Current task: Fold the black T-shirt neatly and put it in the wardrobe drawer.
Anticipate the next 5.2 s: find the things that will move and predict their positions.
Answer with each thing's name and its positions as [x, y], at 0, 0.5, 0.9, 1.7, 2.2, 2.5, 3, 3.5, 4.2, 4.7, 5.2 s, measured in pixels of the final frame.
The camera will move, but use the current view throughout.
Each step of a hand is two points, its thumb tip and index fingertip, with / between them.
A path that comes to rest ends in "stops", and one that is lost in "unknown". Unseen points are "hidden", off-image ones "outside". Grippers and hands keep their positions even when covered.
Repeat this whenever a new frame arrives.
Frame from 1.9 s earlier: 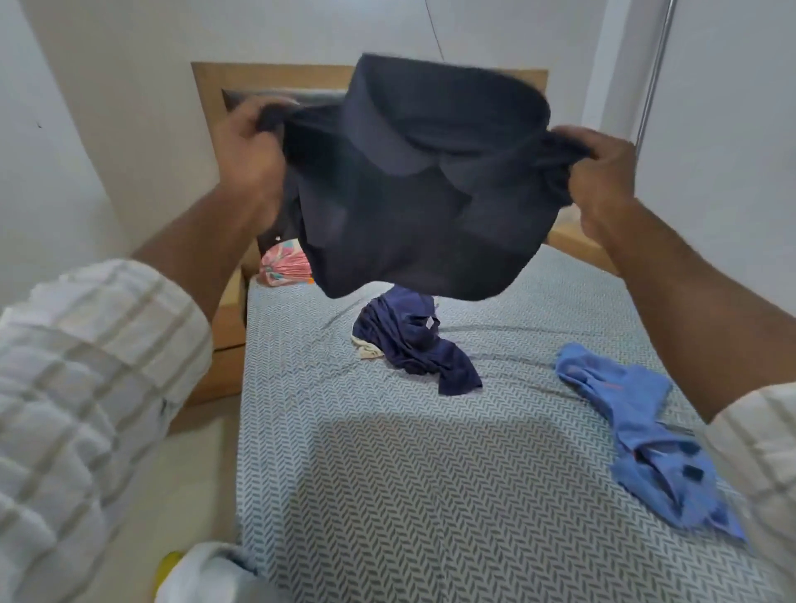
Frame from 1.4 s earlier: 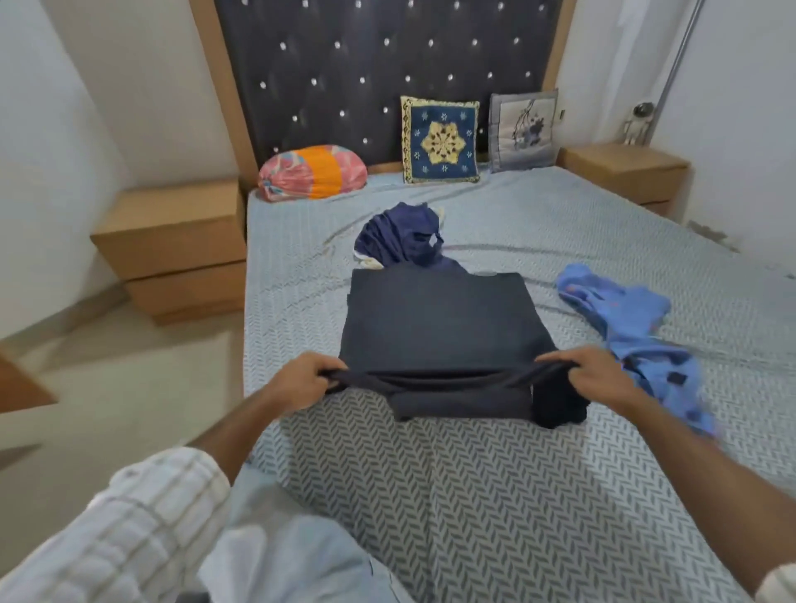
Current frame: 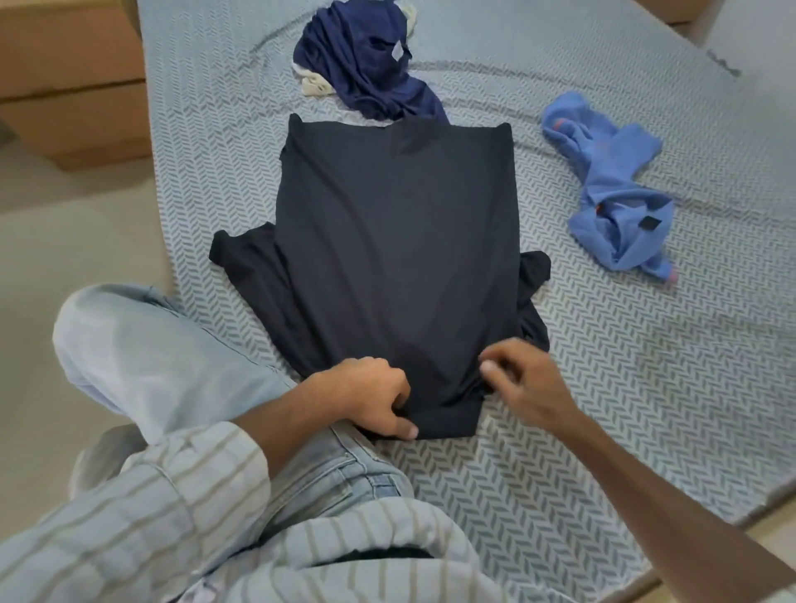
black collared T-shirt: [396, 267] [387, 250] [392, 242] [391, 244] [396, 245] [399, 247] [418, 254] [399, 252] [373, 244] [363, 241] [366, 241]
left hand: [412, 430]/[390, 406] [487, 383]/[482, 381] [485, 385]/[488, 391] [485, 387]/[490, 390] [486, 386]/[492, 389] [492, 389]/[493, 392] [298, 258]/[289, 250] [239, 280]/[230, 288] [173, 285]/[161, 266] [140, 300]/[138, 280] [158, 304]/[154, 306]
right hand: [485, 365]/[484, 360] [538, 323]/[535, 321] [581, 288]/[567, 291] [652, 322]/[674, 316] [599, 267]/[607, 275] [606, 271]/[609, 285] [367, 298]/[371, 293] [264, 340]/[275, 333] [245, 242]/[252, 233] [227, 238]/[222, 220] [256, 366]/[260, 357]

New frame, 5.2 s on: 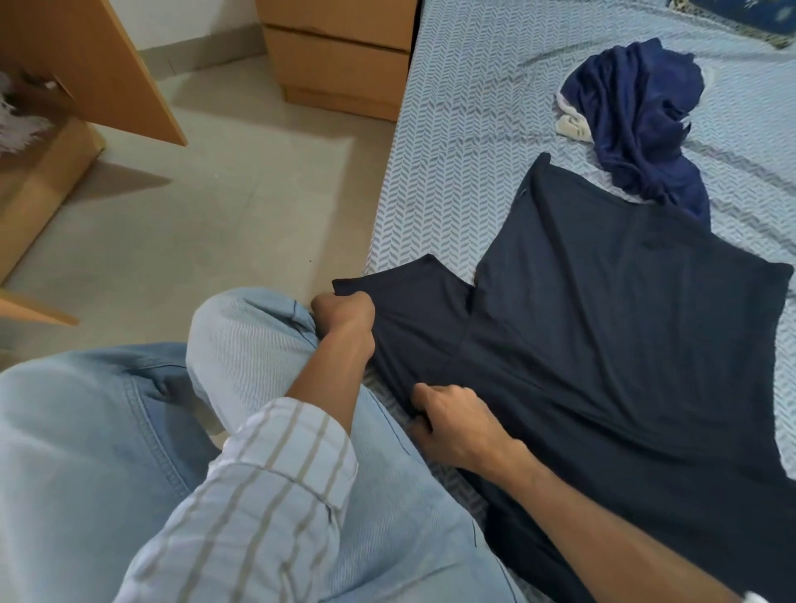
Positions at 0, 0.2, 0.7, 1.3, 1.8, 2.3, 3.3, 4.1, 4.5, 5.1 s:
black collared T-shirt: [616, 367] [617, 374] [600, 375] [592, 363] [585, 352] [573, 343] [584, 370] [603, 377] stops
left hand: [356, 308]/[346, 301] [356, 308]/[330, 304] [457, 313]/[471, 298] [475, 302]/[469, 298] [478, 292]/[459, 285] [465, 289]/[449, 296] [567, 324]/[573, 314] outside outside outside
right hand: [420, 422]/[429, 416] [415, 422]/[417, 424] [540, 245]/[520, 240] [540, 180]/[545, 181] [542, 160]/[548, 168] [530, 150]/[536, 149] [774, 370]/[772, 367] [794, 370]/[783, 372] [791, 362]/[791, 365] [780, 387]/[782, 352]

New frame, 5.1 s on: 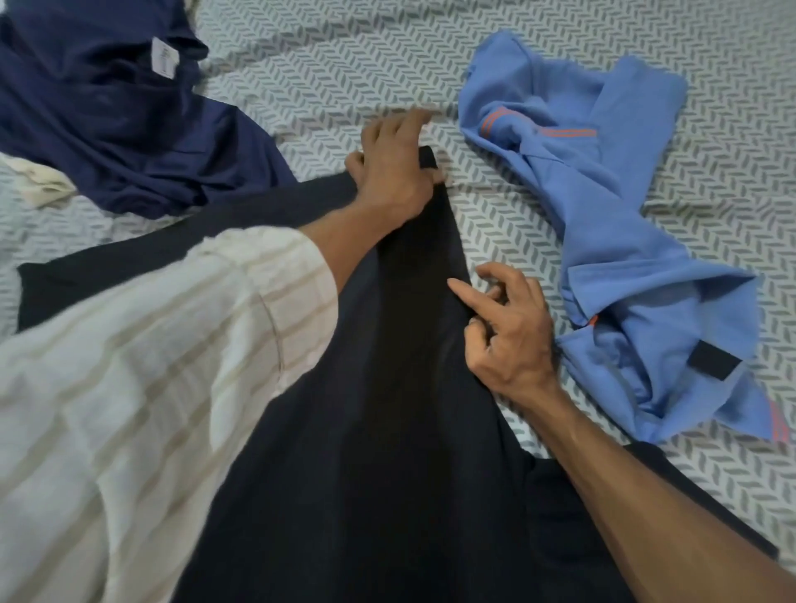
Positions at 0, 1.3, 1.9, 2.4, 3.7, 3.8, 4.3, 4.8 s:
black collared T-shirt: [342, 435] outside [230, 594] outside outside outside [217, 524] [205, 523]
left hand: [435, 174]/[425, 120] outside outside outside outside outside [334, 565]/[312, 561] [291, 600]/outside
right hand: [483, 324]/[455, 280] outside [738, 587]/[785, 591] outside outside outside [317, 322]/[331, 330] [309, 199]/[320, 197]

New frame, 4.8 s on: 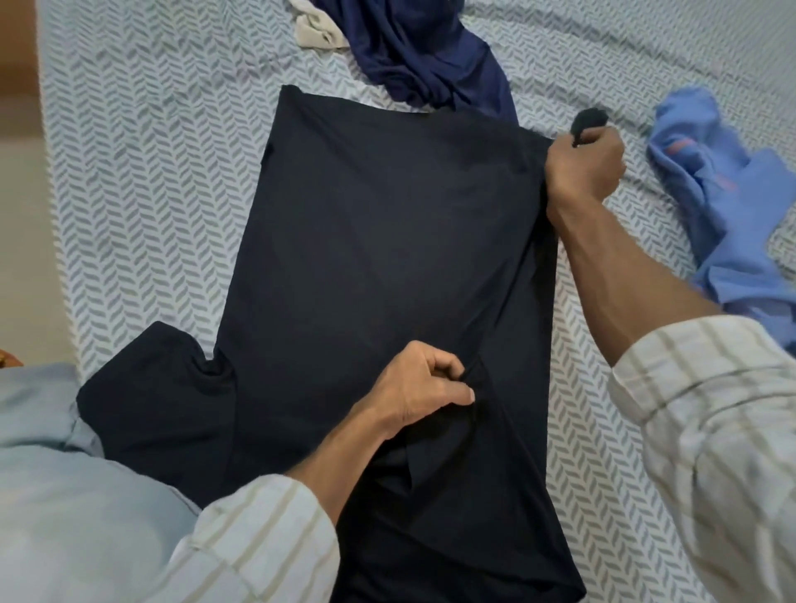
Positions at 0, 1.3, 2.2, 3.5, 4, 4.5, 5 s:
black collared T-shirt: [392, 336] [385, 343] [384, 367] [384, 396] [383, 386] [373, 380] [358, 437]
left hand: [471, 398]/[450, 400] [418, 391]/[384, 441] [390, 497]/[365, 495] [305, 473]/[279, 438] [107, 452]/[72, 423] [53, 442]/[41, 438] [322, 433]/[264, 351]
right hand: [570, 137]/[574, 140] [440, 148]/[439, 144] [444, 419]/[451, 375] outside/[497, 559] [233, 474]/[217, 453] [201, 504]/[186, 475] [319, 326]/[280, 390]

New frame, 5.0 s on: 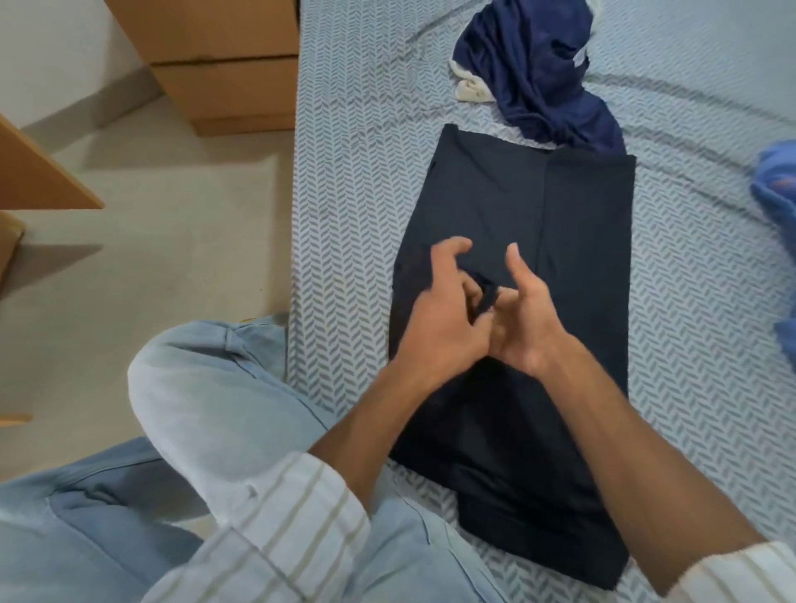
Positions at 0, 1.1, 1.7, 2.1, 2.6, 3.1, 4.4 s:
black collared T-shirt: [516, 323] [533, 324] [537, 304] [533, 308] [540, 316] [544, 311] [538, 333]
left hand: [491, 317]/[473, 247] [507, 312]/[480, 309] [480, 300]/[463, 303] [481, 299]/[460, 301] [499, 297]/[483, 300] [517, 309]/[501, 313] [450, 366]/[441, 358]
right hand: [500, 246]/[457, 294] [560, 380]/[567, 386] [443, 197]/[460, 199] [445, 144]/[461, 143] [537, 126]/[547, 126] [544, 155]/[552, 150] [542, 380]/[556, 379]

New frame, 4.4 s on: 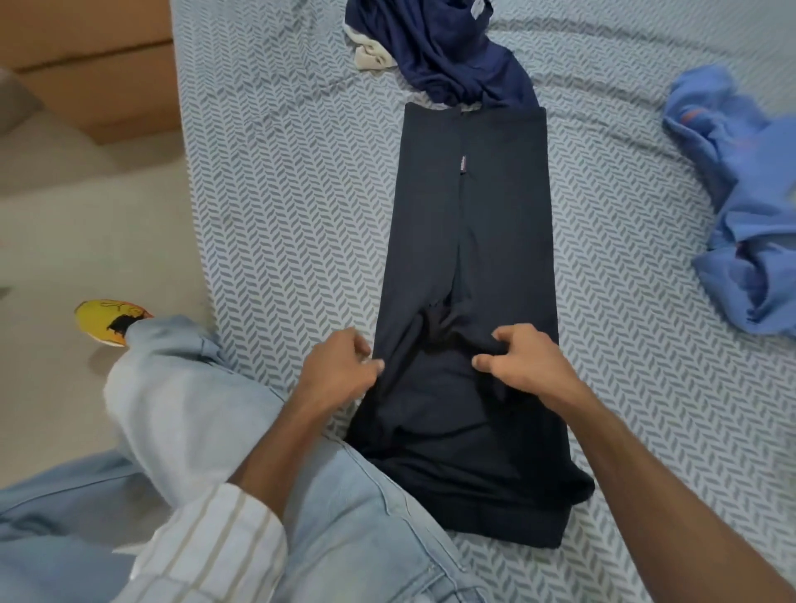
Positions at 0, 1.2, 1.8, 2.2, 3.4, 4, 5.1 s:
black collared T-shirt: [466, 311] [464, 317] [468, 314] [470, 312] [468, 311] [465, 312] [466, 339]
left hand: [379, 362]/[369, 356] [361, 483]/[353, 467] [378, 470]/[353, 459] [393, 313]/[380, 321] [432, 111]/[427, 102] [413, 212]/[412, 202] [411, 192]/[402, 175]
right hand: [472, 360]/[486, 355] [431, 489]/[406, 438] [414, 465]/[402, 444] [511, 258]/[519, 245] [531, 124]/[540, 120] [555, 228]/[560, 207] [544, 203]/[552, 202]

